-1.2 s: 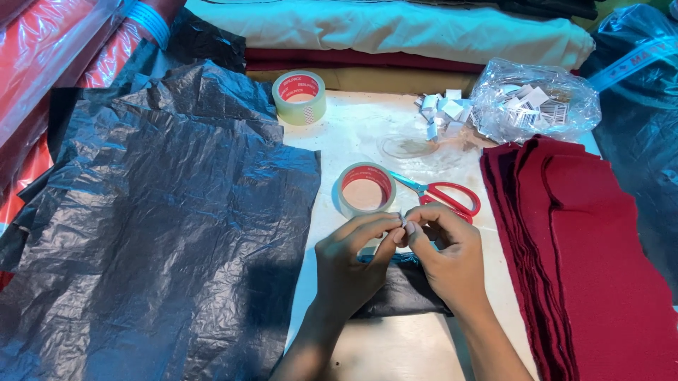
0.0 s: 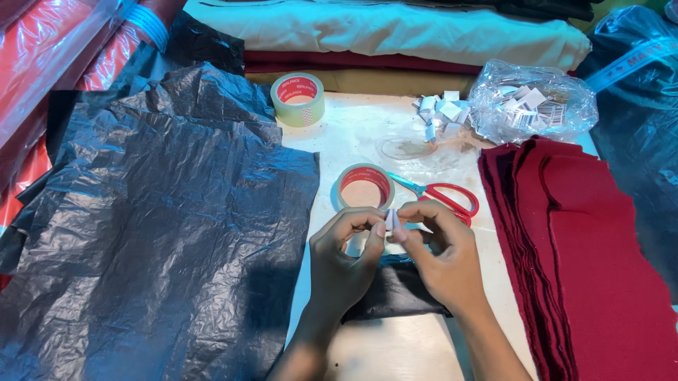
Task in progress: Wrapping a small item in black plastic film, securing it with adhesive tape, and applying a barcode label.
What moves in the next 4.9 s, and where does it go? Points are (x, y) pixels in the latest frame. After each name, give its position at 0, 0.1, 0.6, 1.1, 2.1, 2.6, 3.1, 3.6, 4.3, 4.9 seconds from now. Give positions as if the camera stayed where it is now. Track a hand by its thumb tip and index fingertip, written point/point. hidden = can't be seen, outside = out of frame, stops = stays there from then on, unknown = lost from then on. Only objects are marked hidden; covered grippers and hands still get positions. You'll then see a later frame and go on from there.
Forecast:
white barcode label: (390, 220) (386, 217) (372, 226) (388, 220) (398, 276) (384, 256) (402, 288) stops
left hand: (379, 218)/(384, 222) (367, 214)/(373, 219) (357, 215)/(361, 231) (350, 209)/(356, 216) (387, 277)/(384, 258) (373, 256)/(371, 241) (389, 279)/(387, 268) (388, 272)/(386, 270) (400, 285)/(393, 281) (388, 294)/(391, 274)
right hand: (400, 229)/(401, 216) (414, 216)/(408, 217) (435, 201)/(435, 189) (415, 221)/(416, 217) (414, 269)/(406, 264) (394, 277)/(404, 263) (412, 281)/(407, 286) (417, 283)/(417, 274) (413, 289)/(410, 274) (416, 297)/(413, 277)

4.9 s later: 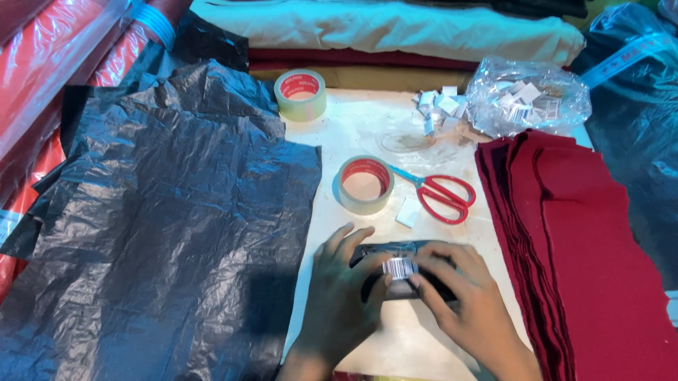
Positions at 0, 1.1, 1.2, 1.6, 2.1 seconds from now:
left hand: (387, 277)/(390, 258) (384, 295)/(373, 246) (374, 299)/(367, 246) (358, 288)/(346, 252) (331, 282)/(328, 259)
right hand: (414, 279)/(411, 261) (419, 297)/(434, 237) (420, 300)/(434, 237) (447, 278)/(453, 251) (458, 286)/(464, 262)

